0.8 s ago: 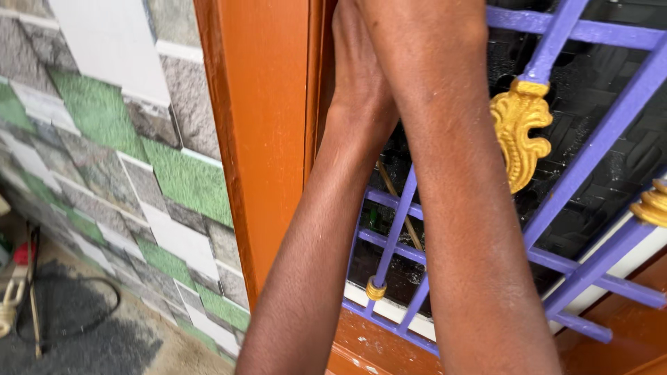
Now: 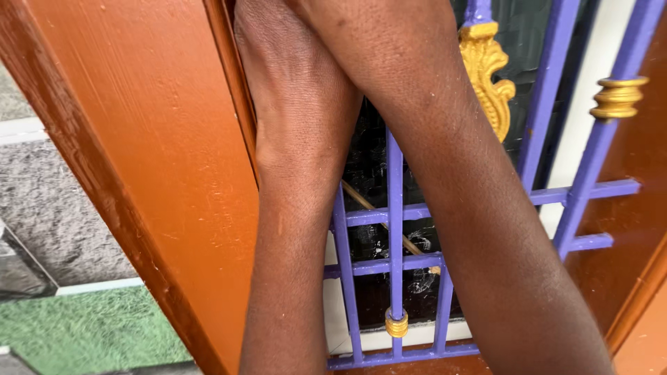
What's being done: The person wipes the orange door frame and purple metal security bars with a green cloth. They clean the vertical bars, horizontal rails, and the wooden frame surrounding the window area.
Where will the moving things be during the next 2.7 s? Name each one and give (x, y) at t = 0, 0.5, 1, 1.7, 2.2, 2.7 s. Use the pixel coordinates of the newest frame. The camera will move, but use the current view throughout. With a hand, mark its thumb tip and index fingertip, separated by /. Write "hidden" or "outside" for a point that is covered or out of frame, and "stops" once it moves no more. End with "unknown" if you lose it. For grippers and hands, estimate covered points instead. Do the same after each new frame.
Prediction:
green cloth: hidden hidden (281, 56) (342, 16) (359, 67) (356, 71)
left hand: (335, 46)/(339, 58) (344, 88)/(351, 95) (359, 113)/(332, 96) (403, 56)/(365, 2) (428, 128)/(398, 84) (414, 144)/(406, 141)

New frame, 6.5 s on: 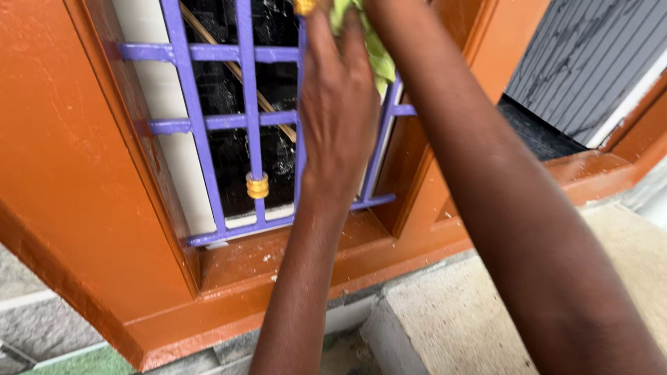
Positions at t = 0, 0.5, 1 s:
green cloth: (369, 40) (345, 35) (349, 43)
left hand: (358, 38)/(344, 5) (371, 72)/(364, 32) (376, 97)/(372, 75)

